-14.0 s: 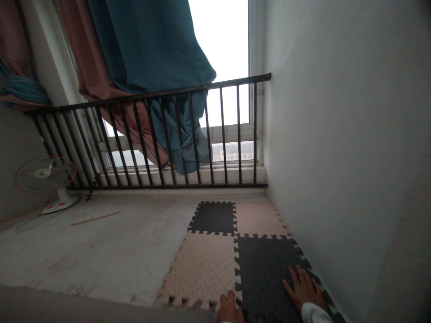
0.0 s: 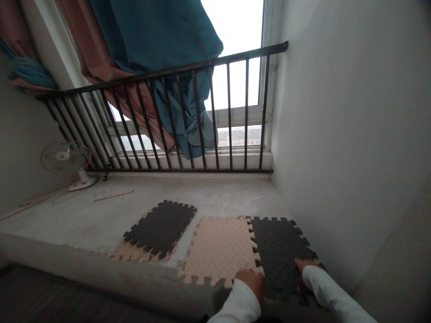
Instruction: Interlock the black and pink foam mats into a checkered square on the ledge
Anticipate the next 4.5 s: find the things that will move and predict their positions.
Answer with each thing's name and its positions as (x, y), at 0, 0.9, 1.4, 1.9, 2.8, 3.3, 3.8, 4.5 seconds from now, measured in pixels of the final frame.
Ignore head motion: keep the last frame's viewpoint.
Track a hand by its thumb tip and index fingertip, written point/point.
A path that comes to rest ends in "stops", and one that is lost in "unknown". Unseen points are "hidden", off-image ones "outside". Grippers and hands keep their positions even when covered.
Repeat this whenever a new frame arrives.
black foam mat: (284, 254) (280, 253) (275, 252) stops
pink foam mat: (221, 249) (213, 245) (207, 242) (208, 239) (208, 249) stops
left hand: (265, 291)/(261, 282) (248, 278)/(248, 264) (239, 270)/(240, 261) (239, 265)/(239, 254) (244, 282)/(241, 264) (238, 271)/(241, 266) (239, 271)/(243, 270) (239, 274)/(239, 257)

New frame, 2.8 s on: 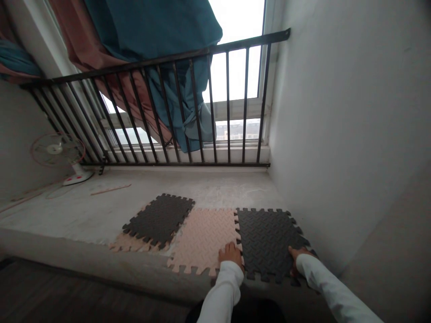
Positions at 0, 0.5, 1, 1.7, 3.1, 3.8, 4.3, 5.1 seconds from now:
left hand: (241, 268)/(238, 251) (235, 258)/(238, 253) (236, 258)/(240, 258) (236, 261)/(237, 246) (237, 235)/(241, 235) (237, 232)/(235, 223) (235, 227)/(237, 227) (240, 224)/(238, 217)
right hand: (295, 276)/(288, 246) (295, 278)/(289, 246) (297, 278)/(289, 246) (296, 277)/(288, 247) (301, 282)/(289, 251) (299, 282)/(289, 252) stops

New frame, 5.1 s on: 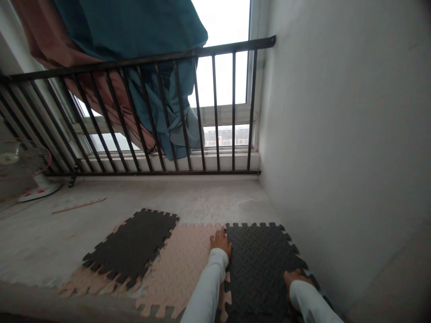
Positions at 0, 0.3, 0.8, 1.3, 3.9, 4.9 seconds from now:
black foam mat: (261, 269) (260, 267) (264, 268) (263, 264) (256, 249) (256, 249)
pink foam mat: (185, 267) (184, 267) (192, 262) stops
black foam mat: (133, 244) (133, 244) (134, 243) (131, 246) (247, 207) (246, 205)
left hand: (230, 244)/(228, 235) (226, 237)/(228, 228) (143, 265)/(135, 262) (125, 285)/(130, 274) (219, 282)/(211, 264) (225, 287)/(212, 262)
right hand: (294, 310)/(283, 279) (292, 311)/(282, 280) (299, 320)/(285, 283) (295, 306)/(283, 271) (262, 226)/(265, 220) (239, 224)/(240, 221)

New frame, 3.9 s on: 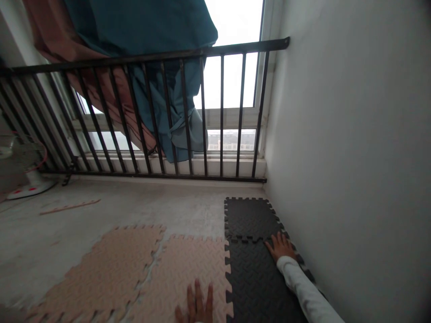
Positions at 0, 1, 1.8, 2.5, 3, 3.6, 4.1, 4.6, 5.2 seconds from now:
pink foam mat: (106, 271) (106, 271) (106, 271) (106, 271) (111, 270) (196, 214) (204, 214) stops
left hand: (219, 310)/(210, 286) (226, 319)/(211, 284) (218, 308)/(212, 284) (212, 319)/(209, 284) (125, 303)/(140, 282) (220, 223)/(221, 216) (225, 232)/(228, 224) stops
right hand: (268, 242)/(272, 235) (243, 239)/(245, 235) (231, 247)/(232, 236) (261, 241)/(264, 231) stops

